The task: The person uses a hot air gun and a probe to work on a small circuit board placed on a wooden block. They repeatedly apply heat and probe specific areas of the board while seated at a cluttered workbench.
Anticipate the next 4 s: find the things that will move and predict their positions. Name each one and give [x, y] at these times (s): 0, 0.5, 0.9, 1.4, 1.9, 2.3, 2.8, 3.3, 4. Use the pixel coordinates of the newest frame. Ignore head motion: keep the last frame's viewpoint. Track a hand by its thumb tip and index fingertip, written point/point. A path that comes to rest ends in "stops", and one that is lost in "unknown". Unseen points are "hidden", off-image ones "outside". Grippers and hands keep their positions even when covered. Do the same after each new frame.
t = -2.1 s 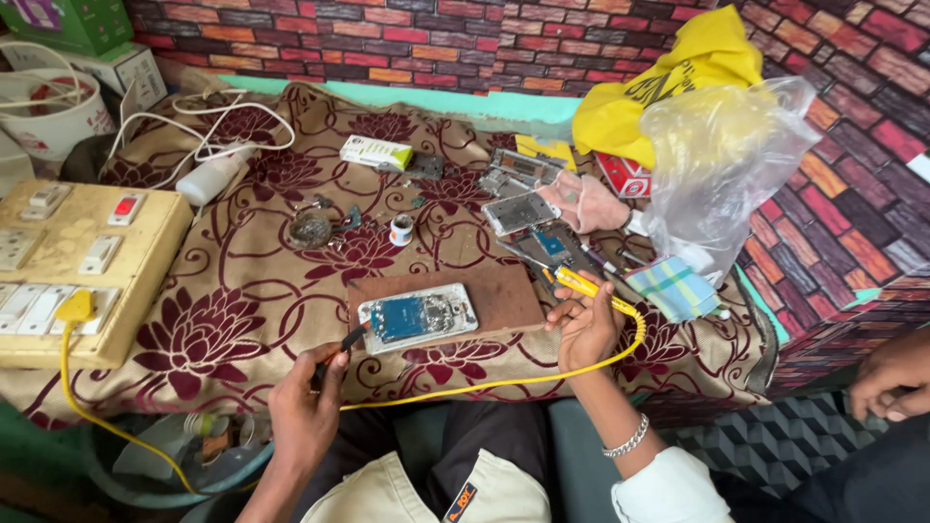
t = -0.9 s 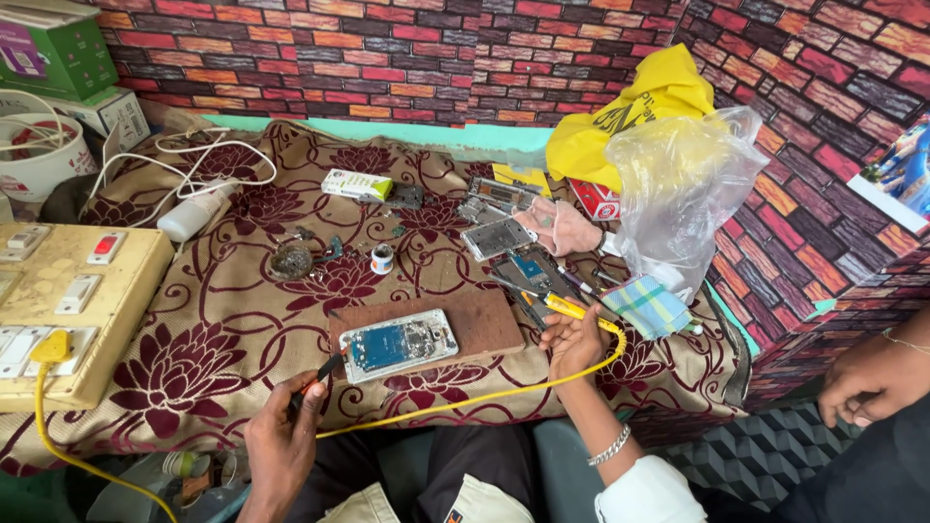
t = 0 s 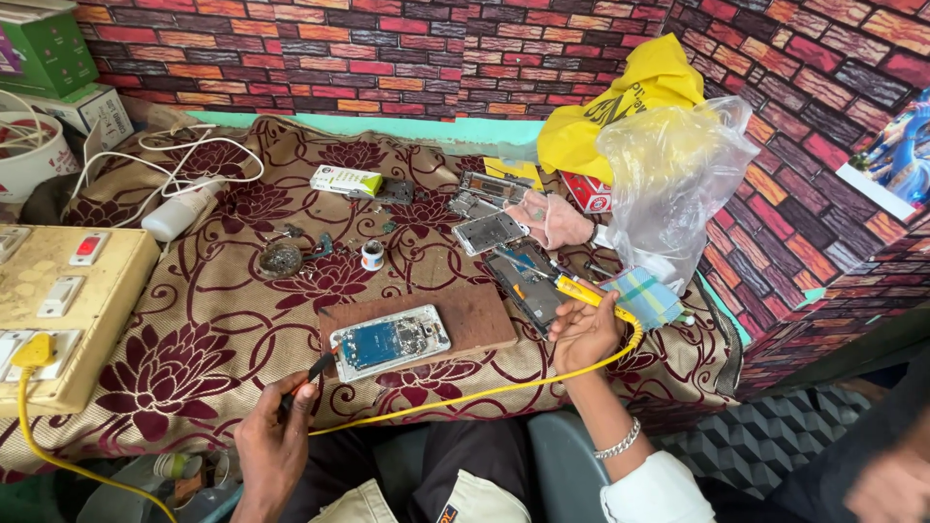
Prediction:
yellow soldering iron: [573, 288] [562, 300] [526, 317] [506, 325] [511, 323] [511, 323] [512, 327] [516, 330] [509, 324]
black and orange probe screwdriver: [315, 370] [313, 372] [304, 371] [339, 376] [344, 378] [335, 376] stops
left hand: [313, 390]/[304, 374] [310, 388]/[301, 374] [305, 385]/[297, 375] [336, 392]/[329, 379] [343, 394]/[337, 386] [332, 390]/[328, 381] stops
right hand: [621, 294]/[579, 284] [606, 297]/[568, 295] [568, 298]/[532, 307] [544, 309]/[513, 315] [549, 311]/[519, 313] [550, 311]/[519, 315] [554, 310]/[521, 317] [562, 306]/[526, 320] [542, 317]/[519, 316]

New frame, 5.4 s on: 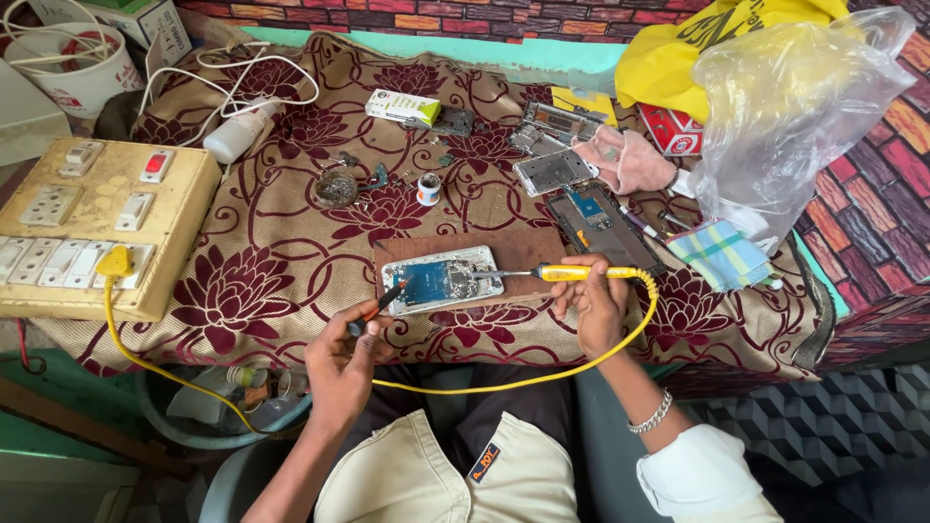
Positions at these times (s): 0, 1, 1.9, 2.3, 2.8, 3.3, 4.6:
black and orange probe screwdriver: [381, 302] [377, 301] [401, 306] stops
left hand: [375, 324]/[375, 302] [359, 311]/[365, 312] [388, 318]/[385, 327] stops

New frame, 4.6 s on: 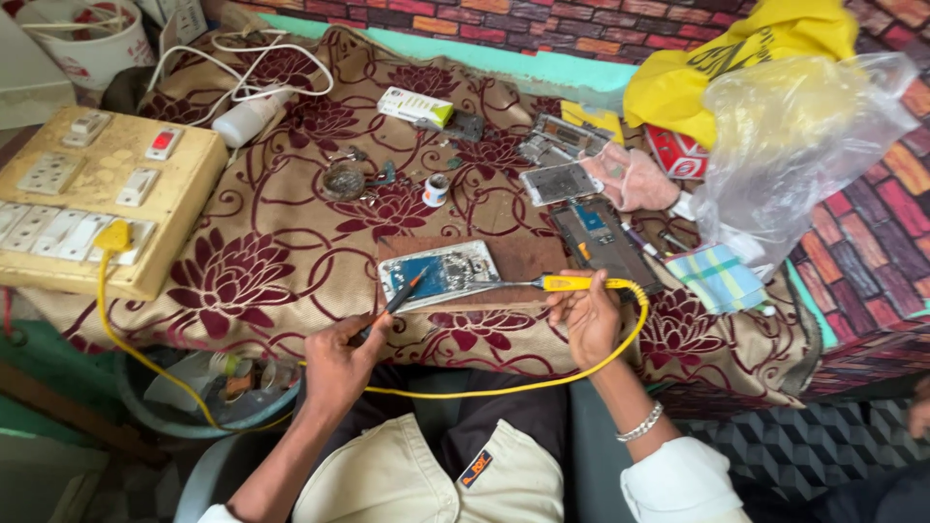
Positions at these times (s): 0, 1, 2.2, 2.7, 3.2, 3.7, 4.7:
left hand: [386, 322]/[377, 320] [376, 313]/[365, 307] [381, 314]/[373, 308] [384, 316]/[374, 306] [404, 333]/[393, 310] [393, 307]/[391, 286] [363, 289]/[374, 289]

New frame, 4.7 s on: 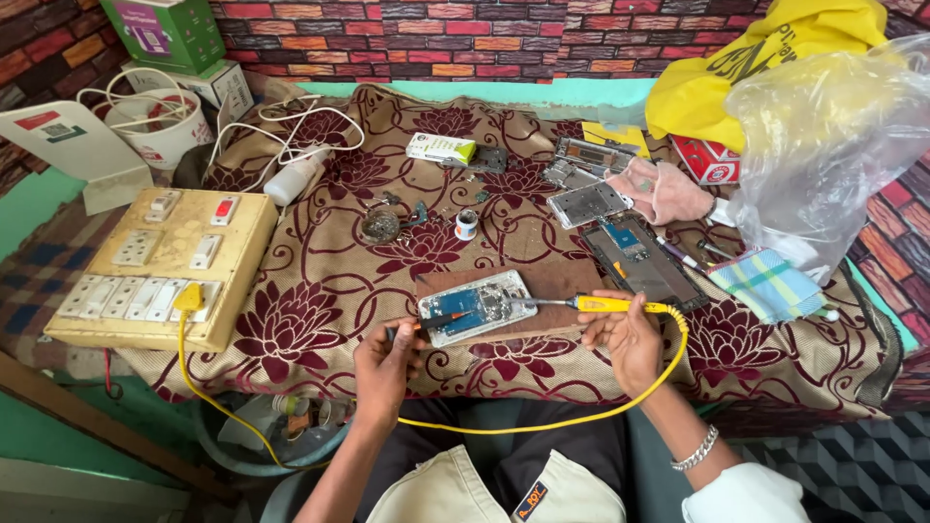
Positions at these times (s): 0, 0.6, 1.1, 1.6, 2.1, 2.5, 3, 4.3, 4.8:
black and orange probe screwdriver: [427, 324] [406, 317] stops
left hand: [406, 325]/[416, 324] [394, 323]/[395, 327] stops

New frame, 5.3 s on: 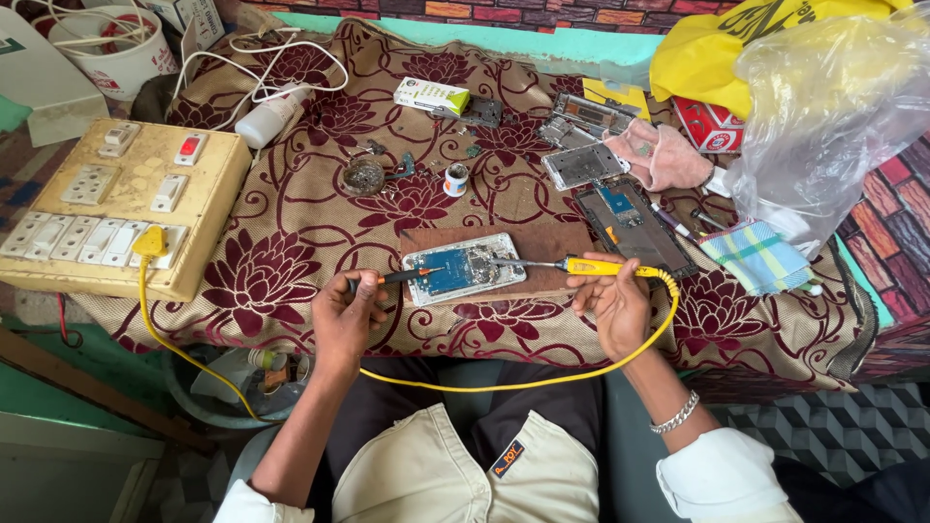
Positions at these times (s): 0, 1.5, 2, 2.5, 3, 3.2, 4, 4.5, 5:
yellow soldering iron: [583, 266] [628, 244] [602, 259] [591, 263] [586, 262] [585, 264] [586, 264] [593, 264] [593, 261]
left hand: [371, 274]/[379, 280] [368, 275]/[378, 279] [351, 273]/[363, 275] [385, 276]/[392, 268] [372, 276]/[385, 265] [372, 278]/[385, 263] [366, 274]/[384, 288] [373, 276]/[389, 284] [374, 277]/[389, 286]
right hand: [638, 259]/[588, 257] [685, 244]/[633, 235] [654, 253]/[604, 254] [640, 254]/[594, 253] [631, 255]/[589, 253] [628, 256]/[588, 254] [631, 256]/[589, 256] [643, 255]/[598, 257] [643, 257]/[601, 254]

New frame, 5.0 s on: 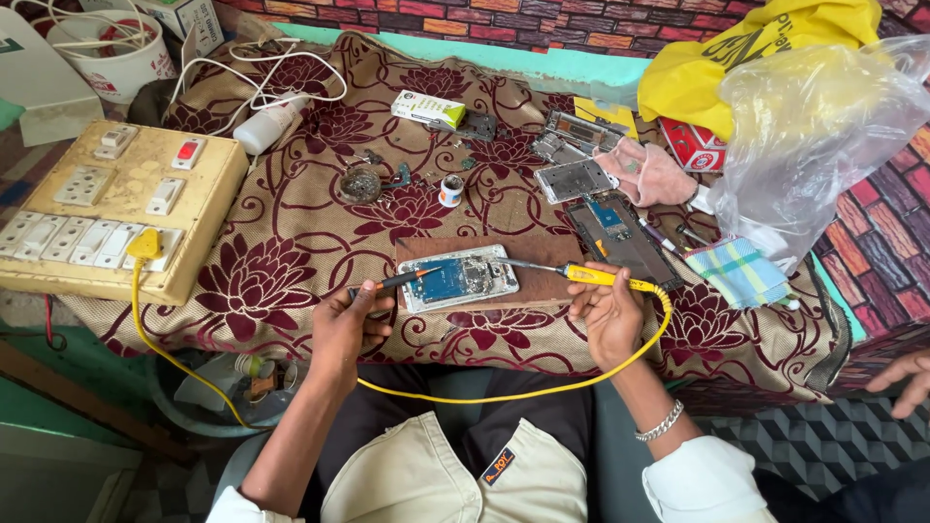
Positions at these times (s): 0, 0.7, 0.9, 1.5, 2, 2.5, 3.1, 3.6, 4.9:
yellow soldering iron: [583, 273] [583, 276] [587, 275] [590, 272] [588, 273] [581, 275] [582, 277] [572, 282] [556, 310]
right hand: [631, 270]/[590, 266] [635, 270]/[591, 268] [639, 269]/[595, 267] [644, 265]/[599, 264] [635, 264]/[598, 265] [610, 264]/[588, 265] [615, 271]/[594, 268] [599, 276]/[581, 272] [563, 305]/[567, 308]

